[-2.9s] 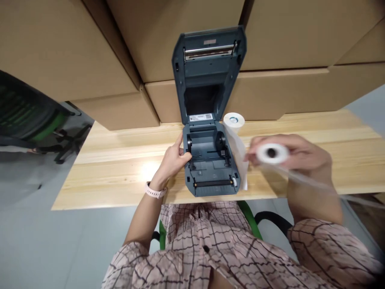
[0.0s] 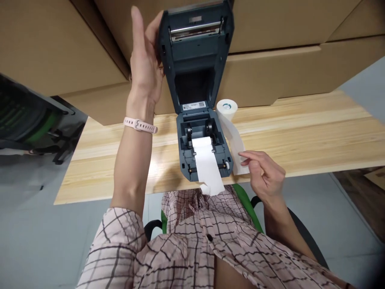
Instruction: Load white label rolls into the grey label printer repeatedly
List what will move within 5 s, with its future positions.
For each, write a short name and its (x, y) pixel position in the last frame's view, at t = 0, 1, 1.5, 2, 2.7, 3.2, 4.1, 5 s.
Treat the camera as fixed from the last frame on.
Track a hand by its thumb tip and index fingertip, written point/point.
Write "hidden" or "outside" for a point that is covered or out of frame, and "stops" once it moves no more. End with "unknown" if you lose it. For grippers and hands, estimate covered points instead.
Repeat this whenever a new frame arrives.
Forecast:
grey label printer with hinged lid: (199, 116) (202, 134) (205, 140) (202, 139) (201, 121) (198, 116) stops
large wide white label roll: (226, 111) (226, 111) (226, 111) (226, 111) (226, 111) (226, 111) (226, 111) (257, 89)
small narrow white label roll: (202, 143) (202, 143) (202, 143) (202, 143) (202, 143) (200, 141) (263, 125) hidden
left hand: outside/(163, 9) (193, 168)/(204, 156) (204, 190)/(206, 189) (201, 195)/(192, 175) (164, 115)/(164, 94) (193, 140)/(179, 112) (186, 140)/(179, 114) (185, 142)/(178, 114)
right hand: (246, 162)/(237, 155) (217, 151)/(201, 133) (217, 150)/(201, 139) (199, 172)/(201, 158) (231, 121)/(234, 74) (199, 125)/(201, 132) (261, 130)/(257, 110) (253, 78)/(226, 95)

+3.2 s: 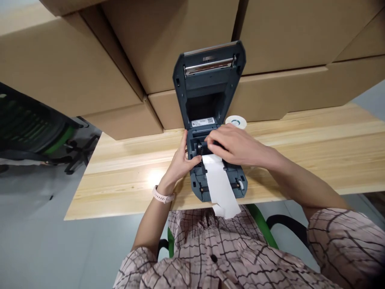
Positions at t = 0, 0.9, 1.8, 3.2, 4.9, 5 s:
grey label printer with hinged lid: (209, 132) (209, 132) (209, 132) (209, 132) (214, 158) (214, 158)
large wide white label roll: (236, 124) (236, 124) (268, 109) (209, 151) hidden hidden
small narrow white label roll: (212, 159) (277, 140) hidden (260, 148) stops
left hand: (204, 157)/(188, 129) (196, 156)/(188, 131) (195, 159)/(187, 130) (194, 158)/(193, 136) unknown
right hand: (210, 143)/(212, 149) (274, 146)/(268, 126) (264, 100)/(235, 113) (220, 201)/(204, 177) (235, 183)/(221, 167) (235, 183)/(224, 165)

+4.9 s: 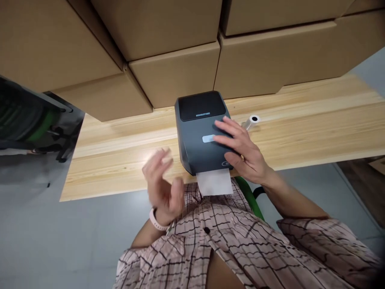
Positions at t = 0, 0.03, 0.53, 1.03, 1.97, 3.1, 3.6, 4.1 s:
grey label printer with hinged lid: (203, 132) (203, 132) (204, 135) (204, 133) (202, 134) (199, 108) stops
right hand: (223, 154)/(210, 138) (223, 155)/(212, 136) (229, 155)/(217, 139) (230, 155)/(215, 139) (210, 156)/(207, 152) (218, 44)/outside (199, 116)/(189, 101) unknown

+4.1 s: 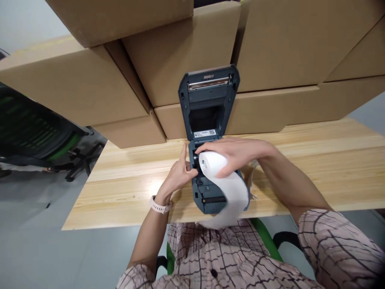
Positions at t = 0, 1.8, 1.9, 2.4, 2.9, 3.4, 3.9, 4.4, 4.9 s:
grey label printer with hinged lid: (211, 142) (211, 142) (211, 142) (211, 142) (211, 142) (211, 142) (211, 142) (211, 142) (220, 159)
small narrow white label roll: (254, 164) (277, 185) (223, 167) (215, 170) stops
left hand: (195, 171)/(183, 143) (195, 171)/(189, 143) (196, 171)/(190, 143) (197, 171)/(191, 143) (199, 169)/(190, 144) (202, 168)/(191, 144) (202, 167)/(192, 144) (164, 109)/(161, 94) (206, 150)/(206, 126)

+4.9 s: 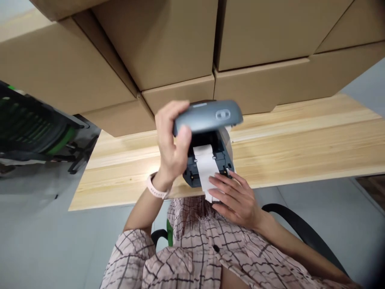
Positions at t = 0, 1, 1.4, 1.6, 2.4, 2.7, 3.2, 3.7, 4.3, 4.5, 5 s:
grey label printer with hinged lid: (208, 140) (201, 147) (203, 148) (201, 146) (204, 152) (205, 146) (199, 131) (197, 124) stops
small narrow white label roll: (203, 151) (203, 151) (203, 151) (203, 151) (203, 151) (203, 151) (203, 151) (203, 151) (252, 141) (253, 137) (248, 139)
left hand: (182, 125)/(185, 103) (192, 175)/(199, 169) (209, 198)/(207, 189) (208, 184)/(209, 180) (201, 187)/(212, 188) (202, 199)/(203, 188) (193, 142)/(180, 125) (193, 145)/(180, 126) (188, 149)/(177, 125) stops
right hand: (214, 203)/(209, 194) (193, 147)/(187, 134) (200, 140)/(191, 129) (198, 142)/(189, 129) (208, 161)/(198, 137) (224, 181)/(215, 134) (230, 47)/(204, 19) (201, 82)/(201, 69) (252, 149)/(237, 138) (253, 143)/(245, 132) (230, 129)/(223, 111)

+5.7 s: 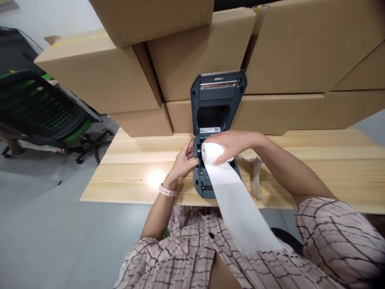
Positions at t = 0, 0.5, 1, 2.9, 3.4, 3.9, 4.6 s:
grey label printer with hinged lid: (215, 136) (215, 136) (215, 136) hidden (217, 162) (214, 159) (217, 162)
left hand: (201, 161)/(193, 136) (202, 159)/(195, 136) (202, 159)/(195, 137) (215, 191)/(190, 161) (209, 194)/(183, 164) unknown
right hand: (215, 164)/(205, 150) (211, 177)/(202, 159) (215, 199)/(207, 184) unknown

